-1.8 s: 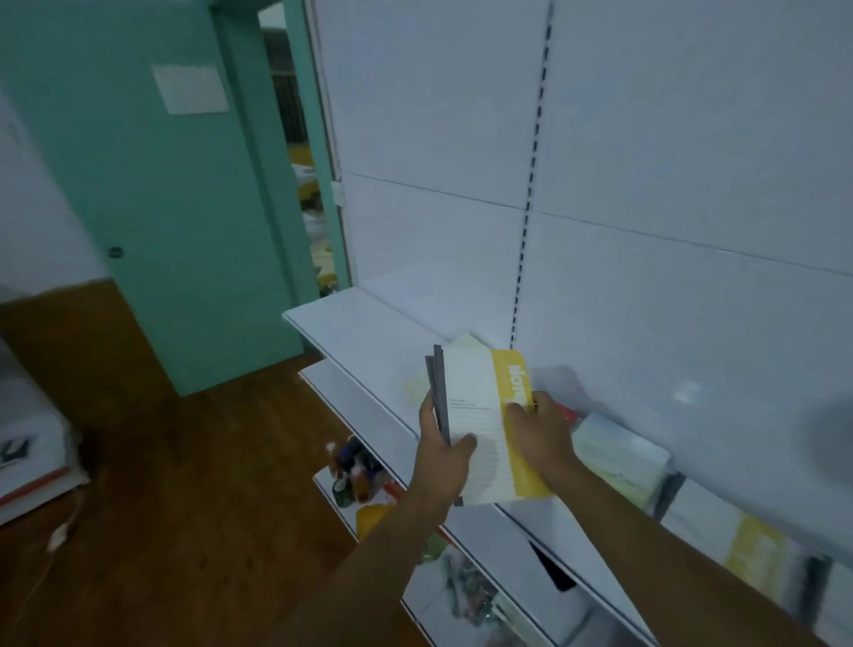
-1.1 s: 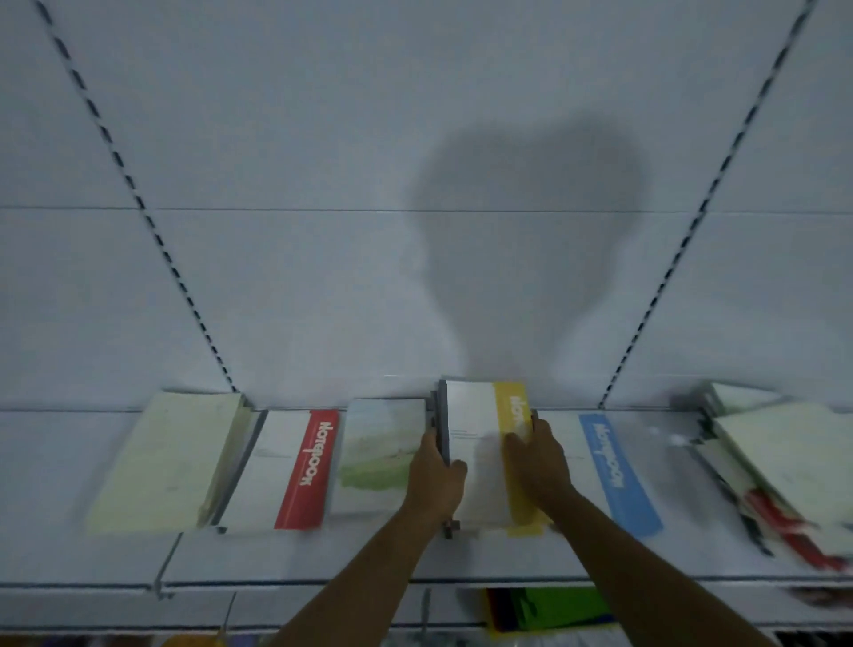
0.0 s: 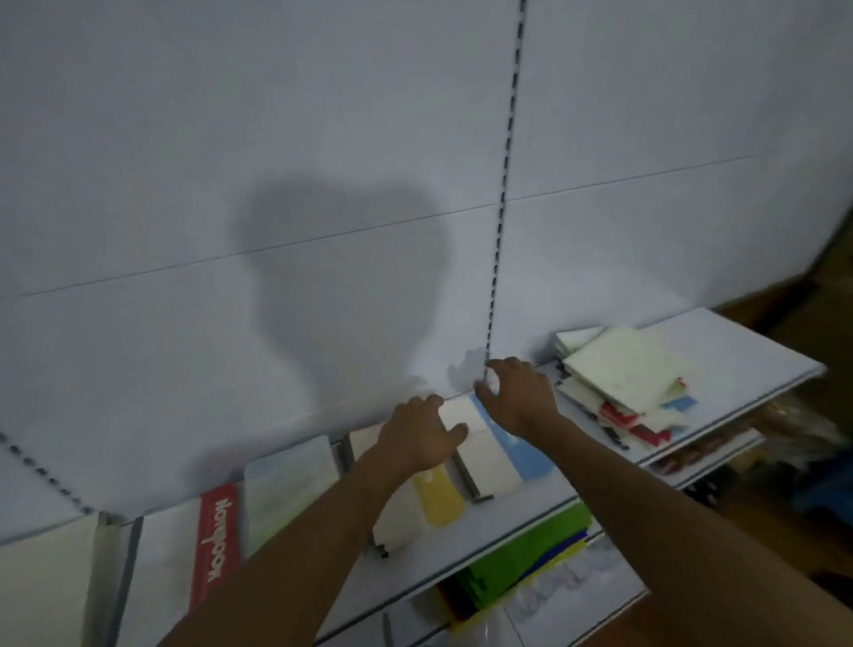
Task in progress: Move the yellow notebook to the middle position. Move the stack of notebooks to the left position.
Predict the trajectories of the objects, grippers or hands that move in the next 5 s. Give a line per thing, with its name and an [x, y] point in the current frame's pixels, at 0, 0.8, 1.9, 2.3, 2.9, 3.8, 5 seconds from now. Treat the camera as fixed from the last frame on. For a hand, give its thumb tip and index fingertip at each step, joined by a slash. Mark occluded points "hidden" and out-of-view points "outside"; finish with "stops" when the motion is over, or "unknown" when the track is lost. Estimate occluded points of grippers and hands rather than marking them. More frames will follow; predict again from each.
left hand: [464, 423]/[442, 406] outside outside outside [758, 358]/[723, 354] [647, 374]/[587, 350] [686, 359]/[633, 373]
right hand: [477, 381]/[488, 360] outside outside outside [771, 335]/[756, 326] [659, 372]/[669, 370] [653, 341]/[651, 337]

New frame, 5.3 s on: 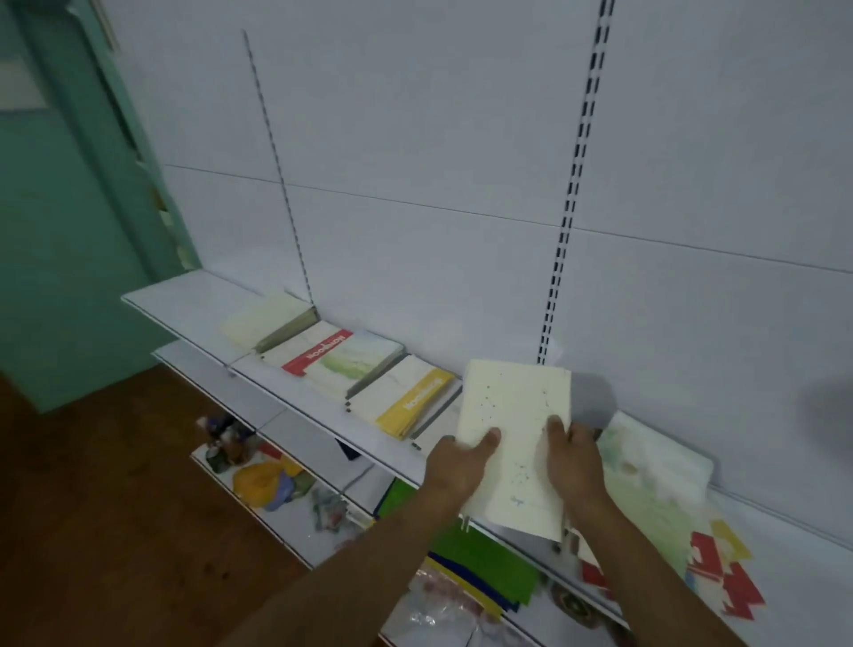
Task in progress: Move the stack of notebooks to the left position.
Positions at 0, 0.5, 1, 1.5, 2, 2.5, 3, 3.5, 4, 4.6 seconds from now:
stack of cream speckled notebooks: [514, 444] [233, 416] outside outside outside [138, 301] [232, 304] [267, 323] [274, 327] [281, 333]
left hand: [496, 427]/[477, 447] [156, 418]/[171, 426] outside outside outside [68, 277]/[61, 292] [170, 276]/[166, 286] [212, 294]/[214, 300] [221, 300]/[226, 296] [221, 308]/[237, 301]
right hand: [555, 415]/[553, 425] [256, 372]/[262, 383] [17, 389]/[35, 393] outside outside [127, 273]/[137, 277] [214, 278]/[225, 281] [248, 304]/[265, 305] [244, 312]/[259, 304] [240, 318]/[263, 314]

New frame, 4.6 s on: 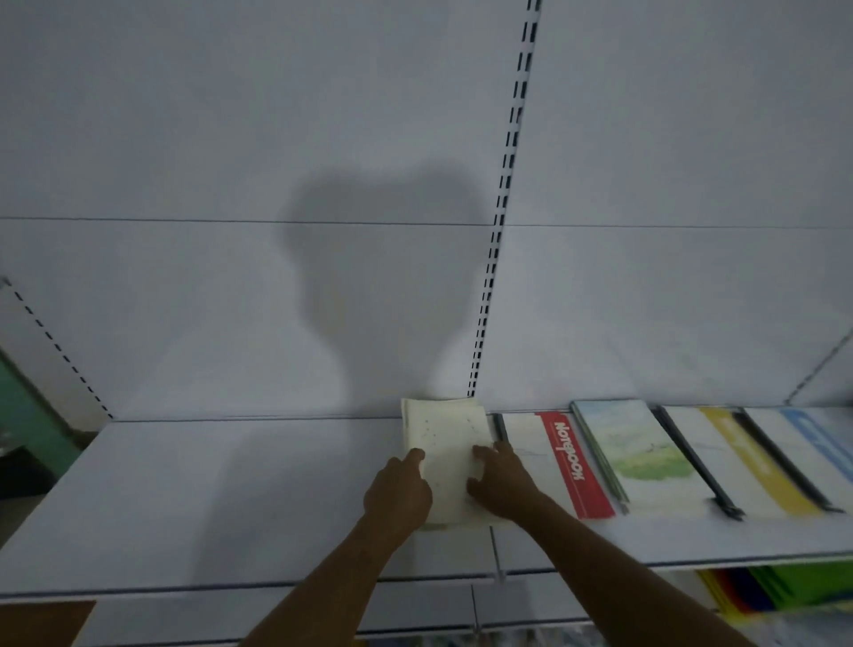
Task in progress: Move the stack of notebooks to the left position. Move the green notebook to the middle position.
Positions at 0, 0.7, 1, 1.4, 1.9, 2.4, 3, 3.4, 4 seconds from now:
stack of cream speckled notebooks: [448, 458] [443, 438] stops
left hand: [426, 478]/[421, 448] outside outside outside outside outside outside outside outside
right hand: [463, 476]/[475, 447] outside outside unknown

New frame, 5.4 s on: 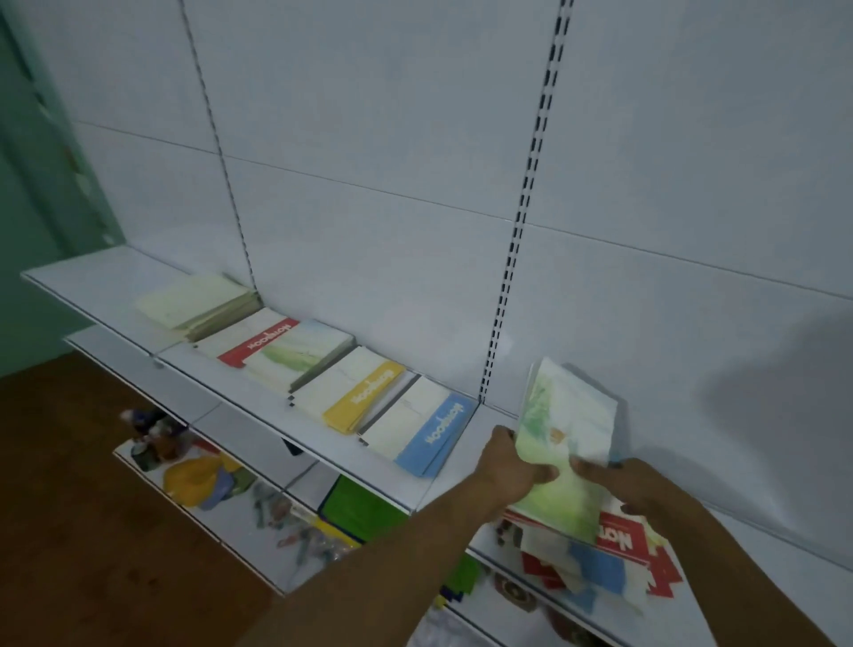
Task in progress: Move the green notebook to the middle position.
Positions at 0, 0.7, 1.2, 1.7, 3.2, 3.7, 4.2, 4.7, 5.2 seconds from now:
green landscape-cover notebook: [565, 447] [69, 417] outside [31, 323] [296, 345] [299, 347] [295, 347] [292, 347] [287, 344]
left hand: [556, 472]/[525, 448] [7, 428]/outside outside outside [260, 331]/[269, 317] [271, 332]/[279, 320] [267, 343]/[282, 324] [271, 345]/[282, 328] [268, 339]/[279, 329]
right hand: [568, 452]/[581, 470] [60, 386]/[97, 382] outside [32, 293]/[50, 302] [295, 339]/[309, 345] [290, 340]/[328, 335] [285, 340]/[320, 332] [282, 338]/[308, 332] [279, 333]/[306, 329]

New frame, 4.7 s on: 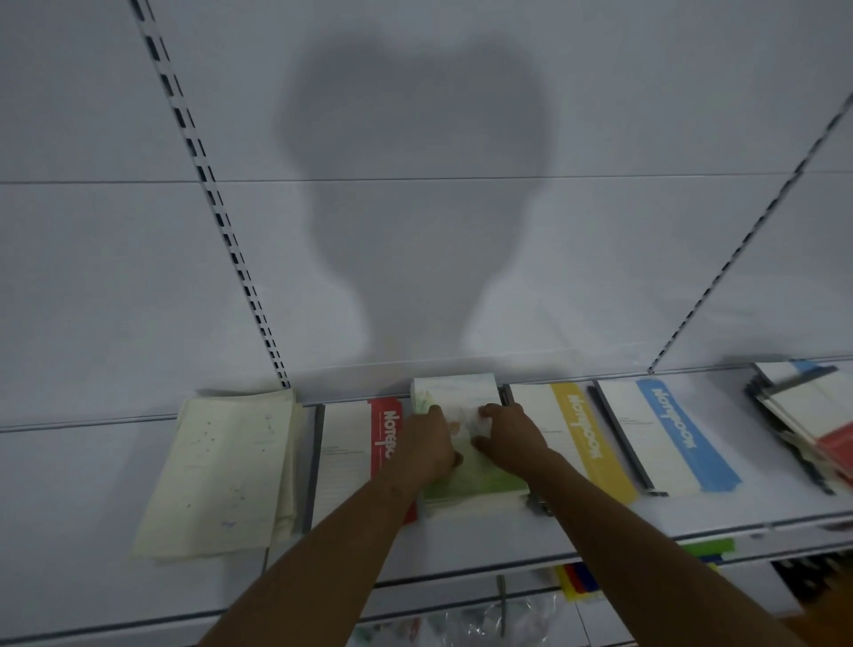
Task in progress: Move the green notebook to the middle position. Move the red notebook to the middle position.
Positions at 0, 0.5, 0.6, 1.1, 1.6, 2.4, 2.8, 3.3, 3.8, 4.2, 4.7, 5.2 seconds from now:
white notebook with red stripe: [820, 416] [820, 416] [820, 416] [820, 416] [820, 416] [820, 416] [820, 416] [820, 416] [826, 416] [805, 414] [802, 428] [807, 430]
left hand: [464, 456]/[439, 422] [462, 451]/[434, 425] [477, 435]/[445, 404] outside outside outside outside outside outside [850, 421]/[792, 388] outside/[786, 406] outside/[789, 401]
right hand: [471, 436]/[481, 407] [472, 433]/[484, 406] [496, 417]/[505, 394] outside outside outside outside outside outside outside outside outside

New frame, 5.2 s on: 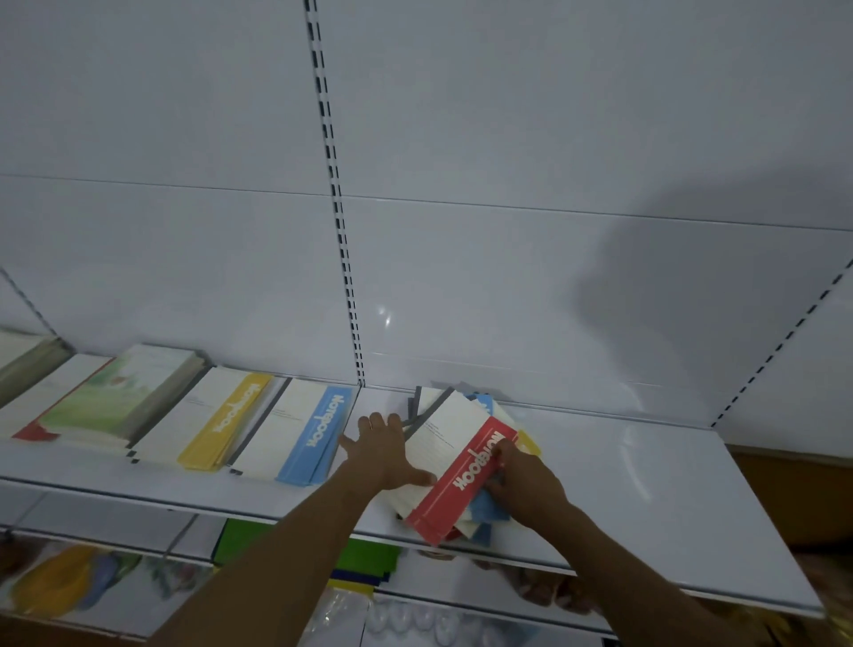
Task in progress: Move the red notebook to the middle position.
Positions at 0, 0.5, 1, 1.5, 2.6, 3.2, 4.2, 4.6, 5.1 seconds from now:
white notebook with red stripe: [450, 462] [449, 465] [334, 433] outside outside outside outside outside outside
left hand: [434, 478]/[393, 418] [420, 445]/[408, 457] [291, 441]/[284, 450] outside outside outside outside outside outside
right hand: [477, 467]/[488, 452] [485, 448]/[486, 460] [367, 411]/[358, 429] outside outside outside [44, 370]/[29, 377] [5, 353]/[7, 367] outside/[42, 435]

